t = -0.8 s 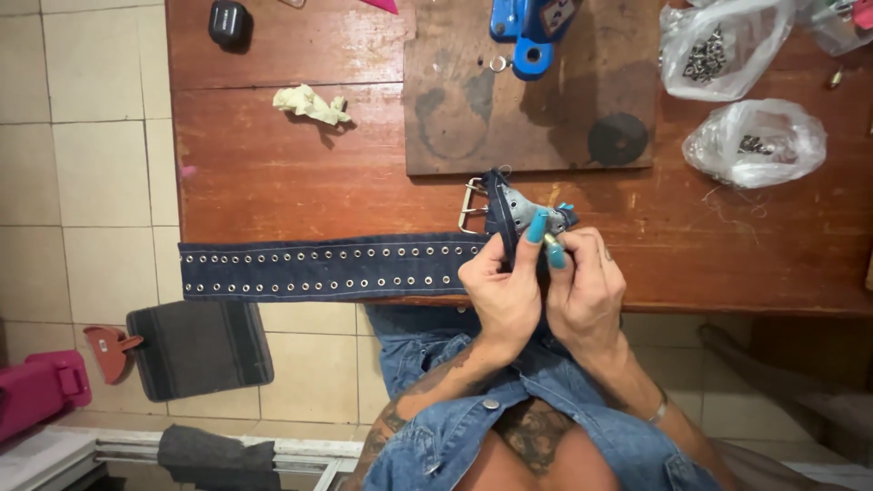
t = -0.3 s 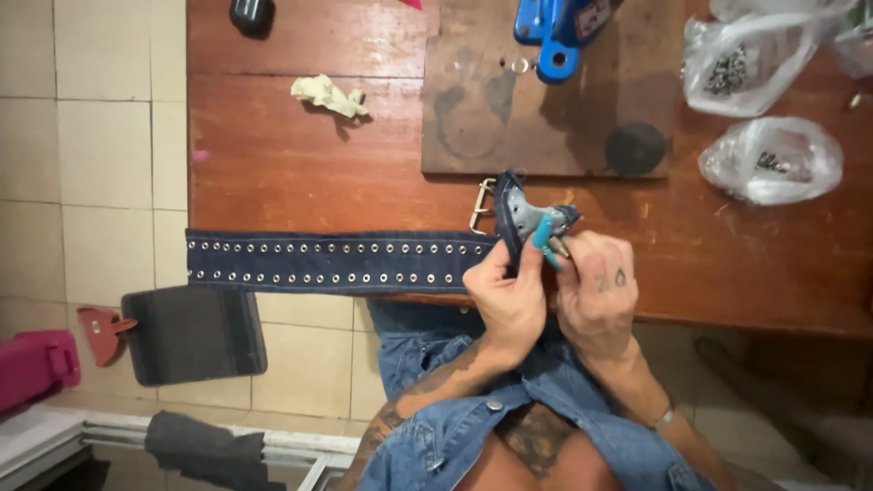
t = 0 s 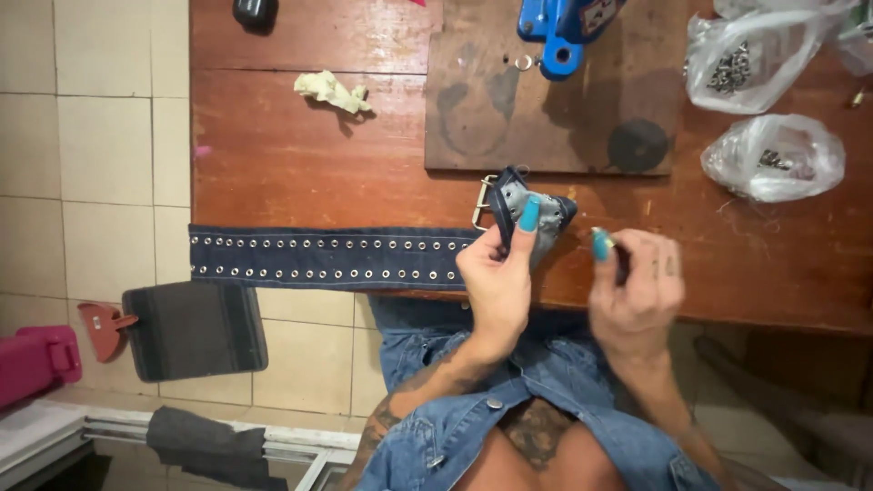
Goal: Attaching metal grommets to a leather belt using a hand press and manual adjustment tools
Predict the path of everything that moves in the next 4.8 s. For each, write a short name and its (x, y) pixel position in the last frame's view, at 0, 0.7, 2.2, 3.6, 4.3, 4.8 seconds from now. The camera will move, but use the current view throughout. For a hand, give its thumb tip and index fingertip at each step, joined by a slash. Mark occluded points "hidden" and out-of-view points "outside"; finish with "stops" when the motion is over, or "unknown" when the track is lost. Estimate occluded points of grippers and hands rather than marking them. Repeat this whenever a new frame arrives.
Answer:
dark blue denim belt with grommets and buckle: (382, 258) (371, 275) (283, 389) (392, 363) (443, 259) (574, 309)
left hand: (530, 215)/(538, 243) (510, 215)/(538, 232) (402, 419)/(406, 410) (375, 429)/(380, 413) (426, 293)/(430, 257) (480, 366)/(491, 284)
right hand: (603, 245)/(614, 239) (631, 238)/(641, 218) (588, 256)/(621, 219) (582, 134)/(573, 118) (497, 285)/(488, 260) (673, 306)/(656, 269)

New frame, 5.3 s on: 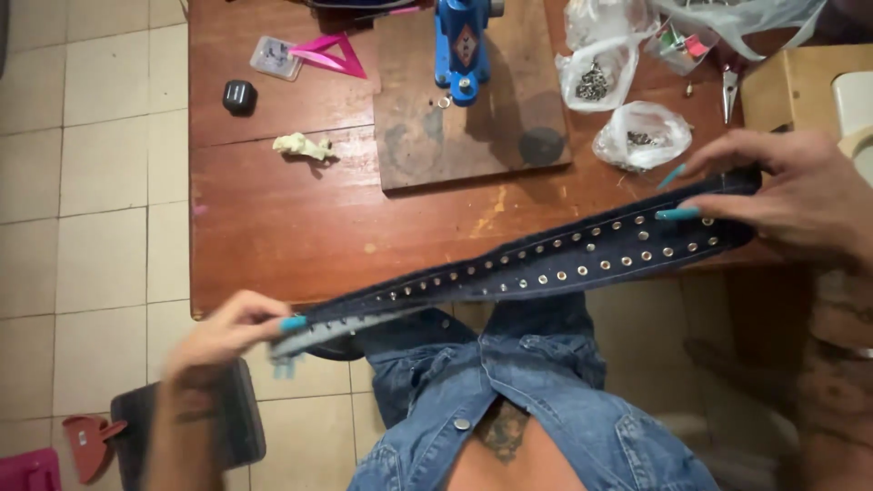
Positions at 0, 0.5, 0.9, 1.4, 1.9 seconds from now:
dark blue denim belt with grommets and buckle: (511, 269) (439, 221) (428, 242) (442, 227) (442, 227)
left hand: (300, 332)/(304, 346) (108, 262)/(89, 255) (139, 273)/(129, 275) (140, 286)/(117, 258) (335, 265)/(318, 254)
right hand: (693, 210)/(692, 170) (685, 189)/(694, 173) (657, 196)/(673, 177) (698, 121)/(720, 90) (597, 82)/(603, 56)

